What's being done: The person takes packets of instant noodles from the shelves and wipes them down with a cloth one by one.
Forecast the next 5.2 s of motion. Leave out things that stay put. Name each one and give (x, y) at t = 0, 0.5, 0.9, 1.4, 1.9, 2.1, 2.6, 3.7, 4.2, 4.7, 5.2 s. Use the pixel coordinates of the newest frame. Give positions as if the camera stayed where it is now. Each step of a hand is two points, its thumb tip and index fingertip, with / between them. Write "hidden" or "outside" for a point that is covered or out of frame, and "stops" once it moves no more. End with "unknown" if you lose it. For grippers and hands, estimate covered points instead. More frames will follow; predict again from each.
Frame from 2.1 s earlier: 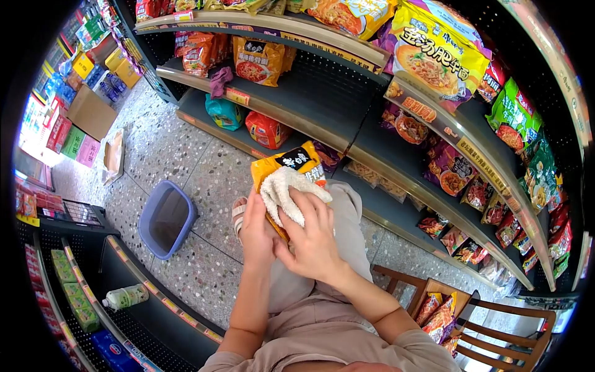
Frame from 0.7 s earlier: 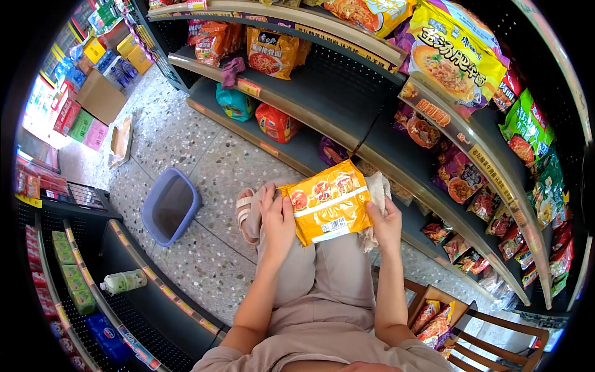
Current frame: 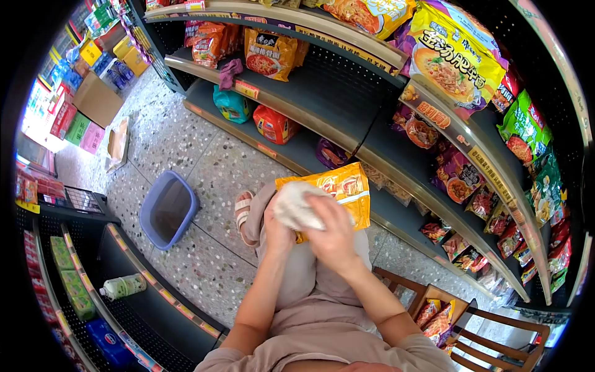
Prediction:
white cloth: (297, 205) (363, 165) (359, 186) (348, 190) (329, 195) (293, 207) (313, 256) (385, 217) (406, 303) (427, 333) (433, 218)
yellow-orange instant noodle packet: (330, 198) (317, 203) (316, 197) (315, 196) (316, 196) (320, 194) (318, 198) (333, 207) (401, 250) (442, 288) (427, 200)
left hand: (280, 196)/(290, 189) (277, 195)/(290, 187) (276, 191)/(288, 183) (274, 191)/(286, 183) (277, 189)/(290, 182) (274, 193)/(285, 187) (274, 190)/(287, 183) (287, 191)/(301, 184) (371, 214)/(384, 215) (417, 263)/(421, 252) (415, 200)/(433, 199)
right hand: (310, 228)/(304, 216) (369, 189)/(364, 175) (363, 208)/(359, 195) (352, 209)/(349, 199) (342, 218)/(331, 207) (305, 235)/(298, 225) (328, 275)/(320, 267) (382, 223)/(379, 216) (421, 276)/(417, 268) (454, 314)/(454, 307) (428, 240)/(433, 232)

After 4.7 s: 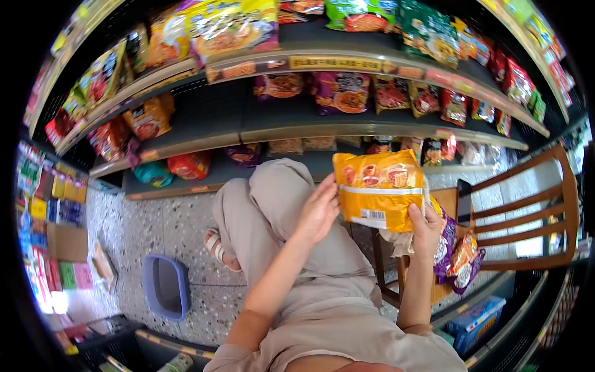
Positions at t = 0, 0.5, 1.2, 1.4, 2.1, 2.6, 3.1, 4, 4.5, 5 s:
white cloth: (400, 242) (298, 138) (319, 157) (357, 183) (475, 263) (469, 262) (483, 250) (216, 142) (167, 129) (162, 129)
yellow-orange instant noodle packet: (379, 190) (276, 129) (317, 126) (364, 149) (485, 246) (477, 254) (462, 261) hidden hidden hidden
left hand: (333, 185)/(338, 175) (273, 138)/(296, 125) (295, 149)/(320, 139) (331, 164)/(360, 160) (474, 242)/(485, 253) (469, 240)/(478, 253) (437, 227)/(446, 238) (187, 172)/(205, 157) (158, 177)/(169, 164) (159, 196)/(169, 184)
right hand: (413, 204)/(409, 198) (312, 159)/(306, 149) (325, 182)/(325, 175) (359, 209)/(360, 202) (464, 279)/(469, 269) (462, 277)/(465, 267) (471, 264)/(477, 255) (220, 146)/(217, 135) (156, 126)/(162, 106) (156, 125)/(158, 122)

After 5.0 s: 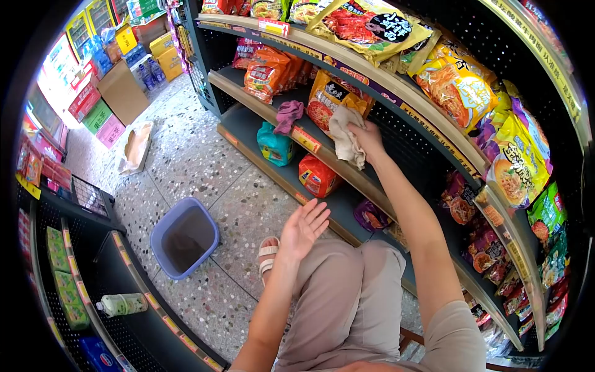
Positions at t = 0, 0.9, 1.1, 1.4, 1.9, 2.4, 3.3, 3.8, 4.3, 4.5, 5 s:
white cloth: (347, 135) (418, 278) (423, 280) (440, 267) (388, 275) (453, 235) (430, 240) (428, 300) (454, 266) (445, 270) (337, 313)
yellow-orange instant noodle packet: (335, 102) (376, 260) (384, 261) (388, 260) (402, 255) (395, 267) (393, 270) (396, 268) (416, 265) (408, 268) (350, 265)
left hand: (300, 205)/(317, 200) (333, 257)/(348, 240) (365, 269)/(366, 253) (380, 269)/(380, 256) (383, 275)/(377, 255) (387, 283)/(382, 260) (389, 284)/(384, 260) (380, 283)/(379, 261) (399, 280)/(380, 245) (405, 287)/(378, 253) (328, 276)/(348, 262)
right hand: (347, 126)/(348, 123) (424, 270)/(419, 259) (430, 269)/(424, 258) (451, 261)/(450, 249) (385, 297)/(386, 282) (453, 249)/(457, 239) (432, 258)/(436, 244) (438, 268)/(428, 260) (442, 278)/(446, 265) (432, 290)/(442, 279) (347, 337)/(342, 327)

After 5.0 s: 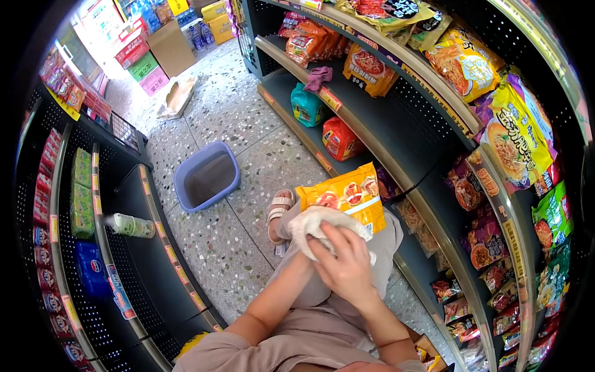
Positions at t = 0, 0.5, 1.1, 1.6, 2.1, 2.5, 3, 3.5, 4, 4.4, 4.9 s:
white cloth: (316, 228) (394, 160) (208, 237) (224, 183) (204, 237) (194, 270) (193, 282) (161, 298) (146, 313) (160, 297) (172, 280)
yellow-orange instant noodle packet: (344, 202) (316, 209) (273, 214) (208, 226) (173, 250) (173, 231) (164, 245) (132, 282) (120, 321) stops
left hand: (321, 204)/(341, 197) (281, 202)/(307, 189) (242, 218)/(250, 198) (177, 235)/(191, 211) (146, 261)/(150, 241) (145, 264)/(143, 248) (153, 282)/(149, 268) (133, 313)/(129, 305) (125, 340)/(125, 336) stops
right hand: (320, 260)/(317, 242) (398, 182)/(398, 163) (234, 246)/(220, 240) (238, 195)/(237, 184) (191, 272)/(162, 248) (189, 260)/(184, 241) (180, 265)/(174, 246) (146, 284)/(142, 278) (130, 303)/(128, 298) (147, 283)/(144, 281) (162, 263)/(159, 263)

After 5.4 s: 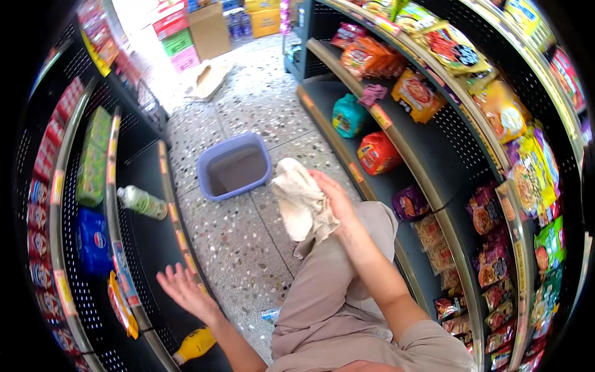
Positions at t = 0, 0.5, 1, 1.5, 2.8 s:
white cloth: (301, 202) (416, 148) (415, 126) (405, 122) (419, 243)
yellow-orange instant noodle packet: (417, 95) (417, 95) (417, 93) (417, 93) (396, 207)
left hand: (175, 275)/(161, 272) (339, 156)/(339, 149) (336, 159)/(337, 153) (322, 169)/(324, 164) (378, 215)/(378, 201)
right hand: (315, 178)/(303, 173) (428, 132)/(427, 126) (420, 111)/(422, 112) (412, 106)/(411, 109) (418, 220)/(409, 218)

